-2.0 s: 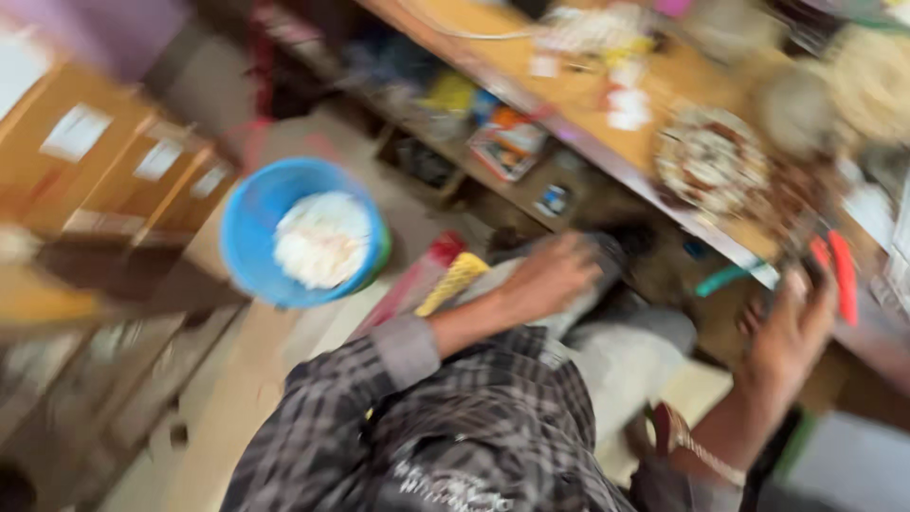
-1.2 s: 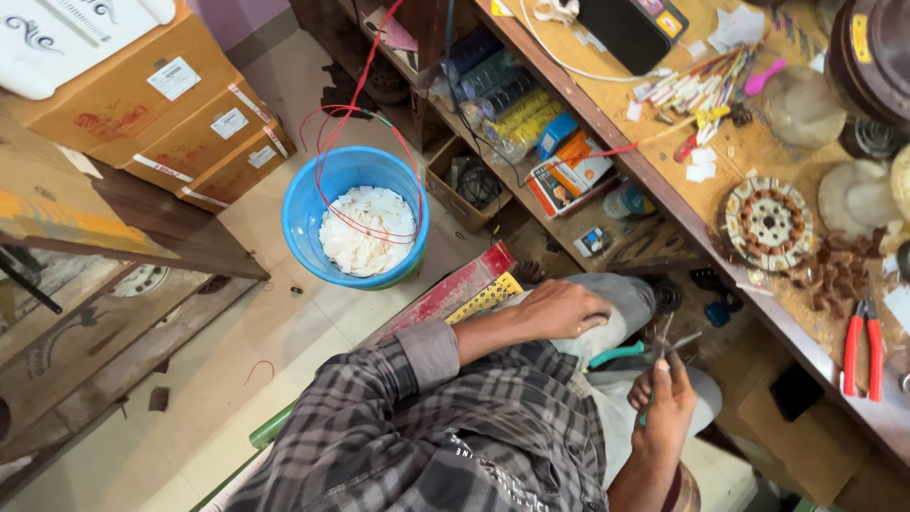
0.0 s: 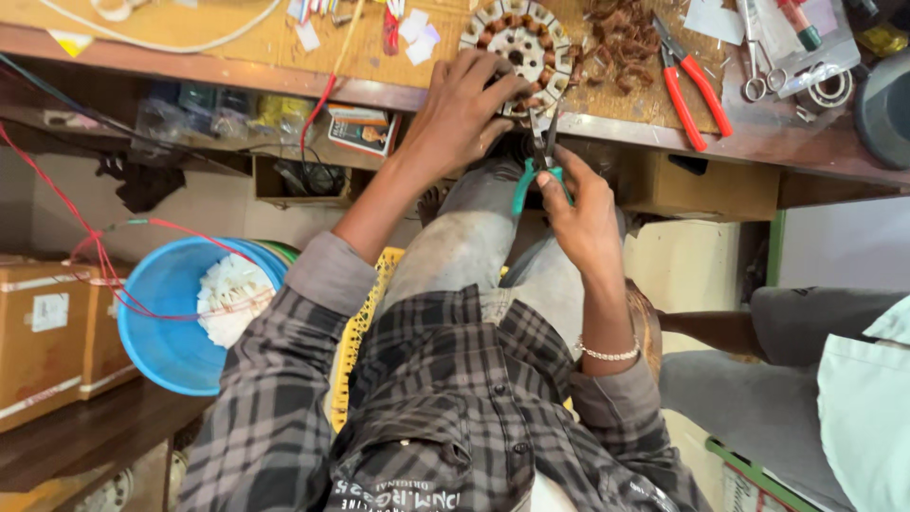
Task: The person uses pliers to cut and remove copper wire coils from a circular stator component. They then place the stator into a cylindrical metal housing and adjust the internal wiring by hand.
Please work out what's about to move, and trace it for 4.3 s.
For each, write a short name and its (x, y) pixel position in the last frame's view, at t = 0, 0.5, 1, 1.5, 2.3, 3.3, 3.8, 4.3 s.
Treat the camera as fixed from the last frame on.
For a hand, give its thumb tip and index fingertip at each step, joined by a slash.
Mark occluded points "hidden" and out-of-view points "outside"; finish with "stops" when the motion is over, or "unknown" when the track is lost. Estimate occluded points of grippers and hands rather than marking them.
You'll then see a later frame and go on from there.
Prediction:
teal-handled pliers: (542, 171) (532, 176) (544, 163) (520, 159) (522, 157) (536, 266) (581, 266) (745, 203)
round stator with copper coils: (516, 57) (510, 64) (521, 64) (522, 60) (520, 67) (546, 67) (531, 73) (518, 77)
left hand: (508, 127)/(526, 82) (542, 118)/(519, 30) (499, 134)/(522, 36) (496, 129)/(522, 42) (492, 136)/(509, 51) (567, 106)/(566, 88) unknown
right hand: (539, 173)/(554, 142) (518, 182)/(519, 162) (566, 178)/(531, 151) (494, 187)/(516, 148) (512, 179)/(526, 147) (507, 280)/(503, 253) (557, 274)/(553, 254) (713, 213)/(741, 190)

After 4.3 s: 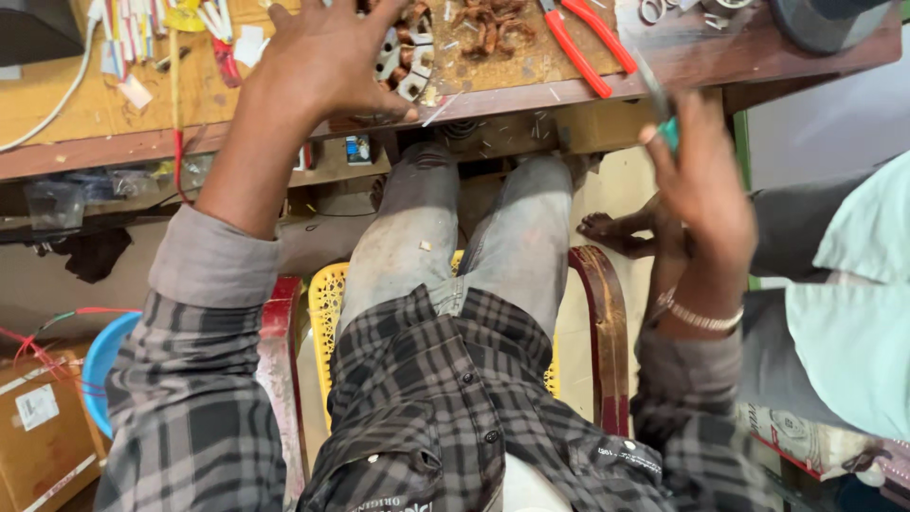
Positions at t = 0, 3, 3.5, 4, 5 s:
teal-handled pliers: (664, 121) outside stops
round stator with copper coils: (377, 46) (392, 4) (392, 4) (392, 4) outside
grey-blue hollow spool housing: (835, 17) hidden hidden hidden (67, 82)
cream plastic spool: hidden (789, 187) (837, 83) outside outside
right hand: (642, 135)/(665, 103) (806, 233)/(800, 227) unknown

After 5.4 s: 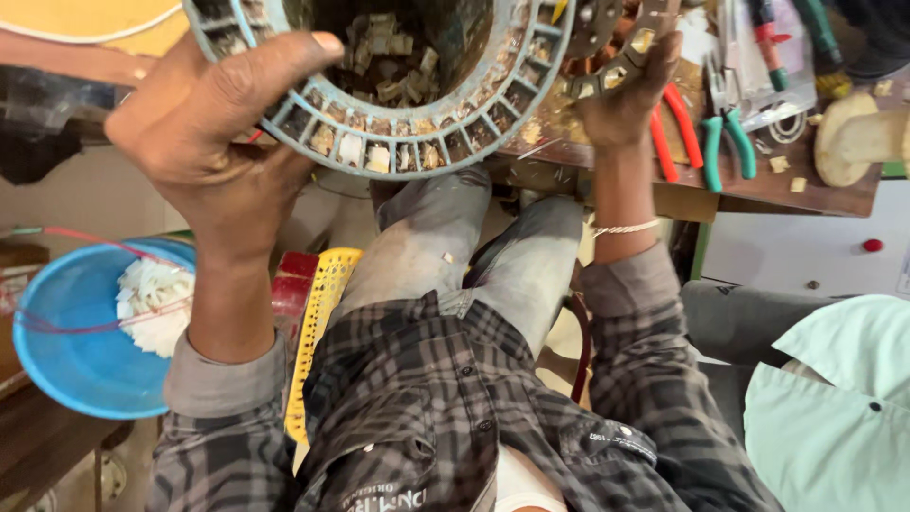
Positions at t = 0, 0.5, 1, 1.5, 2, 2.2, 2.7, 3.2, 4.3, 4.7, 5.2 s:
round stator with copper coils: (604, 28) (866, 73) outside outside outside outside outside outside outside outside outside
grey-blue hollow spool housing: (387, 50) (519, 46) (558, 42) outside (533, 44) stops
left hand: (345, 103)/(316, 48) (469, 89)/(474, 34) (509, 168)/(482, 20) (549, 86)/(595, 62) (629, 124)/outside (617, 72)/outside (573, 64)/outside (594, 66)/outside (572, 74)/outside outside outside
right hand: (683, 44)/outside outside (806, 50)/outside outside outside outside outside outside (595, 98)/outside stops

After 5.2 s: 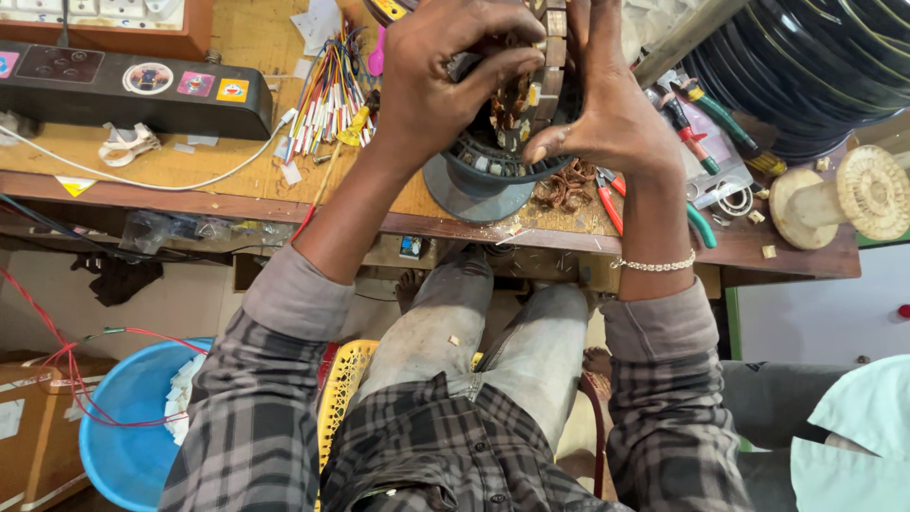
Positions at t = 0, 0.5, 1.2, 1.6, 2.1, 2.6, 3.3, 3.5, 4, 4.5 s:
round stator with copper coils: (533, 74) (532, 66) (526, 60) (530, 55) (537, 63) (540, 78) (552, 66) (546, 69) (545, 67) (544, 61)
left hand: (533, 53)/(525, 25) (501, 105)/(489, 55) (536, 136)/outside (540, 140)/outside (537, 116)/outside (528, 49)/(521, 27) (522, 95)/(511, 40) (539, 157)/(539, 18) (544, 137)/outside (544, 139)/outside
right hand: (530, 168)/outside (534, 167)/outside (568, 128)/(581, 41) (555, 116)/(548, 39) (555, 106)/(565, 50) (549, 111)/(565, 41) (570, 87)/(609, 56) (564, 89)/(596, 67) (564, 91)/(583, 61) (553, 119)/(564, 55)

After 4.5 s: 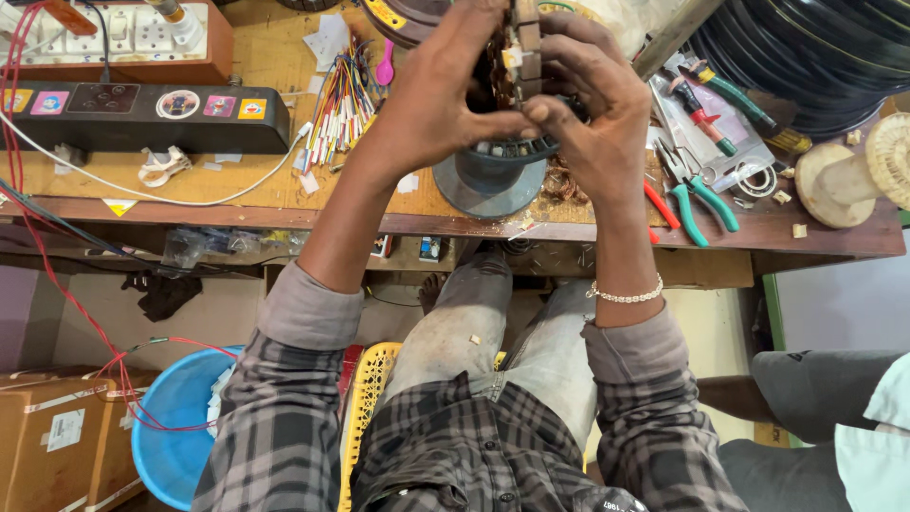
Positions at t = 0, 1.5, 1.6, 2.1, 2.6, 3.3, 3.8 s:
left hand: (529, 134)/outside (519, 75)/(510, 38) (513, 71)/(508, 44) (481, 49)/(476, 14) (506, 62)/(482, 28) (503, 120)/(462, 14) (530, 126)/outside
right hand: (529, 113)/(539, 49) (529, 105)/(553, 56) (528, 107)/(557, 55) (525, 100)/(565, 50) (524, 112)/(543, 61) (527, 104)/(557, 91) (554, 120)/(562, 74)

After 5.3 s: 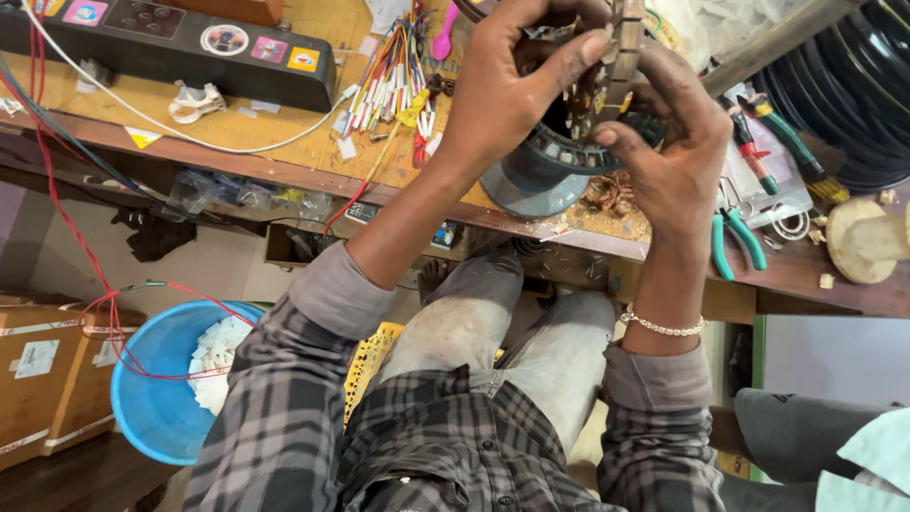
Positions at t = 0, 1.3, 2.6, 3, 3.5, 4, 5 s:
round stator with copper coils: (609, 64) (607, 65) (577, 105) (648, 66) (619, 78) (628, 74) (603, 101)
left hand: (593, 45)/(589, 18) (600, 140)/(604, 19) (580, 126)/(597, 8) (606, 126)/(635, 32) (603, 73)/(615, 43) (614, 61)/(600, 52) unknown
right hand: (591, 136)/(630, 50) (615, 110)/(641, 69) (602, 128)/(596, 124) (641, 133)/(659, 86) (629, 108)/(645, 82) (632, 102)/(650, 80) (628, 95)/(671, 71)

